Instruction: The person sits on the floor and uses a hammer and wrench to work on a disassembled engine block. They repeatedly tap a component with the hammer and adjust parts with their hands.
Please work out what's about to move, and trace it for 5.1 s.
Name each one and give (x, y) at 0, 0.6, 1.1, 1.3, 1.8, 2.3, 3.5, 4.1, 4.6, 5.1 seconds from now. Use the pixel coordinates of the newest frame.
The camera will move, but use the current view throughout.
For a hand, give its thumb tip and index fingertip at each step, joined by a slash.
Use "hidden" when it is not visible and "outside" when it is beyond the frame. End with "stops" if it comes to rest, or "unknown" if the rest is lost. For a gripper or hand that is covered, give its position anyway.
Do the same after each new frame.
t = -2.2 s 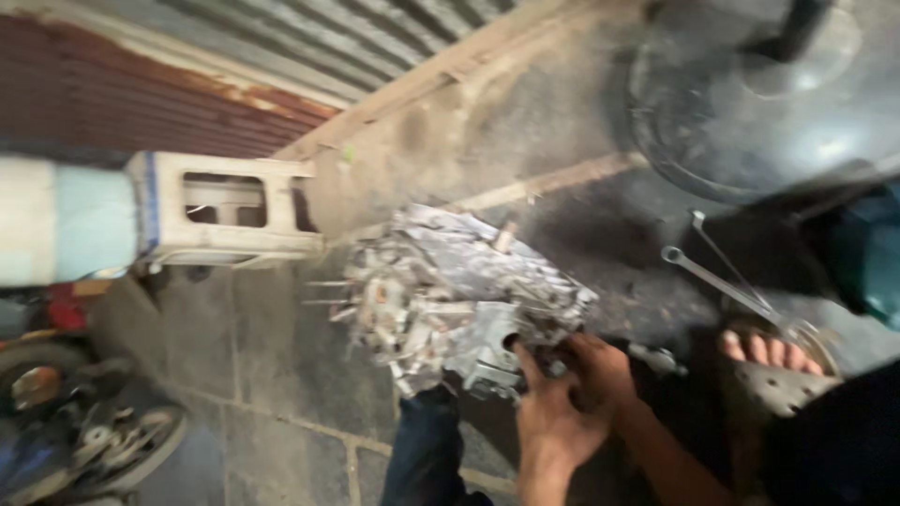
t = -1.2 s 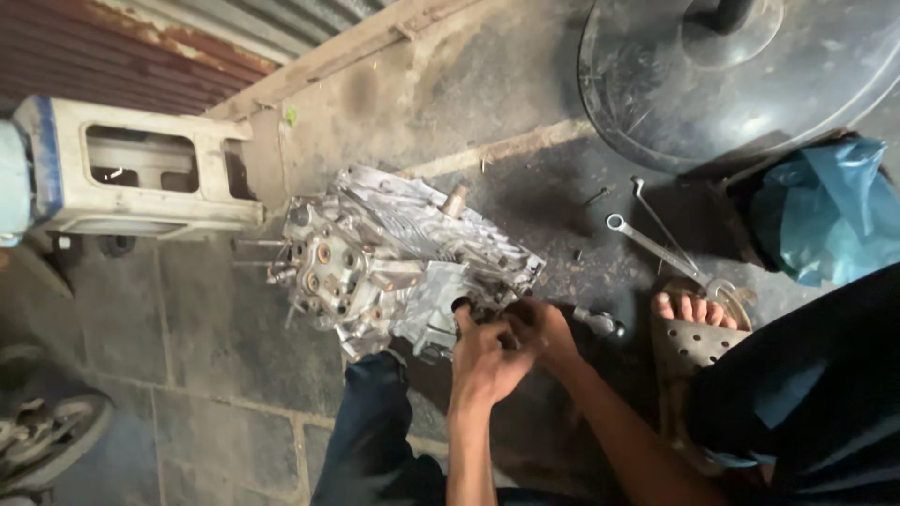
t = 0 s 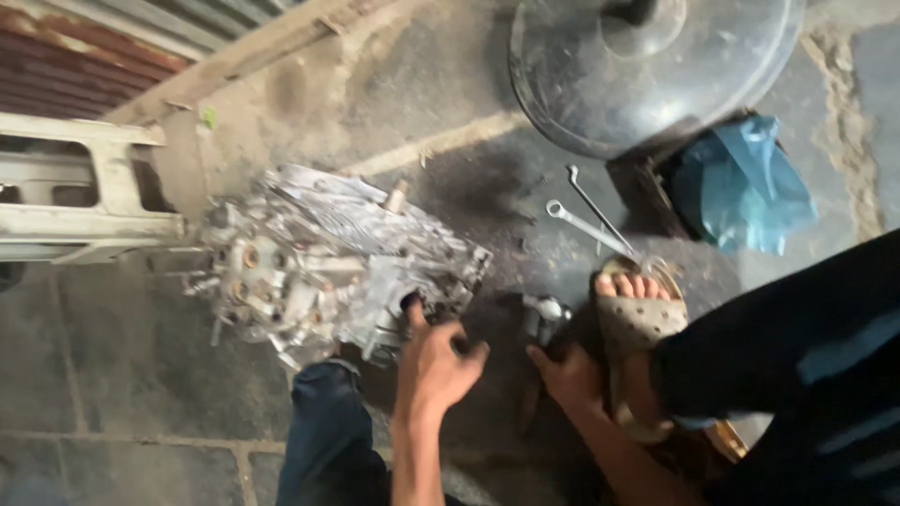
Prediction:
ball-peen hammer: (537, 357) (498, 385) (470, 386) (472, 386) (473, 381) (475, 381) (475, 377) (492, 371) (539, 297) (539, 297)
left hand: (480, 341)/(458, 332) (451, 313)/(421, 304) (453, 311)/(429, 309) (455, 309)/(434, 317) (455, 309)/(434, 322) (458, 310)/(437, 322) (450, 308)/(429, 326) (448, 308)/(427, 324) (459, 365)/(445, 337) (454, 337)/(429, 311)
right hand: (527, 346)/(549, 351) (501, 352)/(496, 353) (471, 366)/(470, 359) (469, 368)/(471, 359) (472, 364)/(472, 353) (474, 364)/(475, 352) (475, 362)/(475, 352) (486, 359)/(489, 347) (499, 317)/(510, 306) (447, 314)/(440, 293)

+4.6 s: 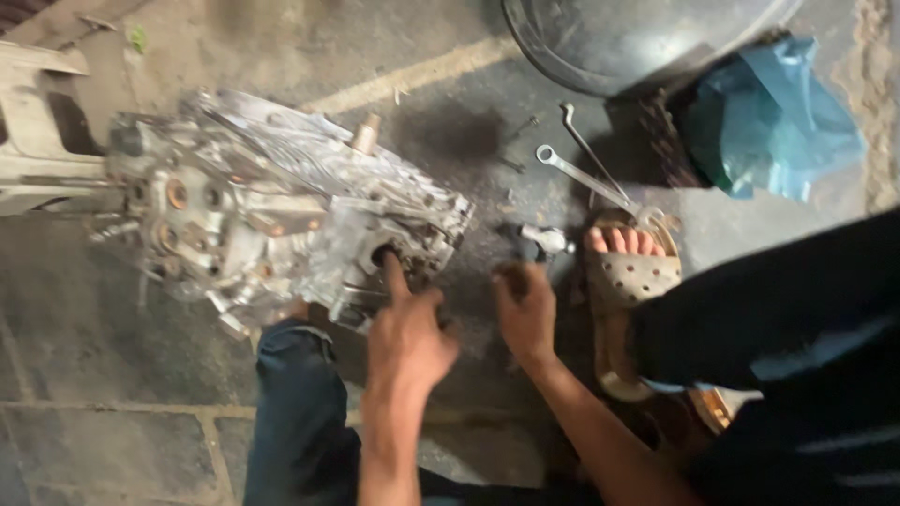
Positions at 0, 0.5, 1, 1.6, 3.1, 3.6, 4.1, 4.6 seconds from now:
ball-peen hammer: (534, 267) (534, 267) (534, 267) (534, 267) (494, 346) (484, 333) stops
left hand: (454, 332)/(439, 301) (448, 302)/(420, 274) (521, 331)/(472, 280) (445, 305)/(432, 270) (466, 306)/(410, 246) (466, 311)/(414, 253) stops
right hand: (494, 283)/(506, 271) (436, 281)/(429, 258) (420, 265)/(418, 250) (417, 269)/(427, 261) (476, 337)/(477, 334) (451, 338)/(459, 326) stops

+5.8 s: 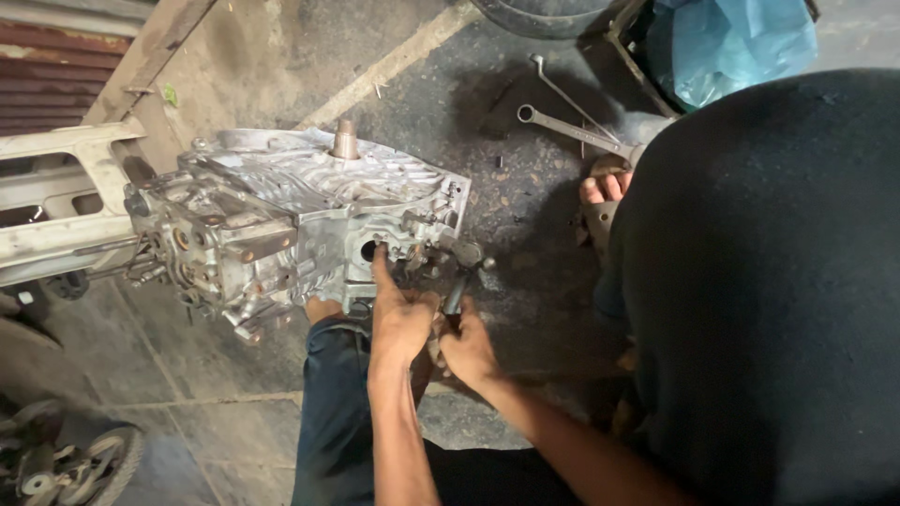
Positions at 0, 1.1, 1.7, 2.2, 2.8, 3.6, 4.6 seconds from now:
ball-peen hammer: (450, 312) (504, 274) (528, 237) stops
left hand: (426, 300)/(371, 250) (382, 324)/(368, 310) (471, 321)/(468, 318) (482, 316)/(481, 315) (494, 321)/(497, 330) (519, 331)/(523, 334) (397, 264)/(354, 252)
right hand: (433, 318)/(441, 309) (505, 279)/(520, 267) (460, 276)/(468, 274) (440, 263)/(457, 253) (416, 260)/(420, 244) (418, 267)/(425, 249) (417, 260)/(426, 249)

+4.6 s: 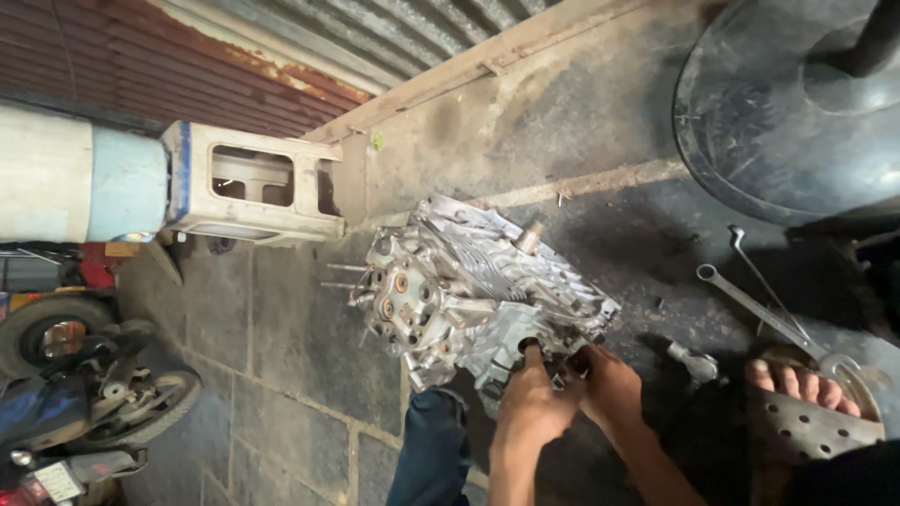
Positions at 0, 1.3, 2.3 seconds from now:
left hand: (577, 378)/(527, 343) (564, 417)/(517, 346) outside/(403, 495)
right hand: (566, 366)/(576, 359) (585, 373)/(586, 365) (490, 475)/(496, 485)

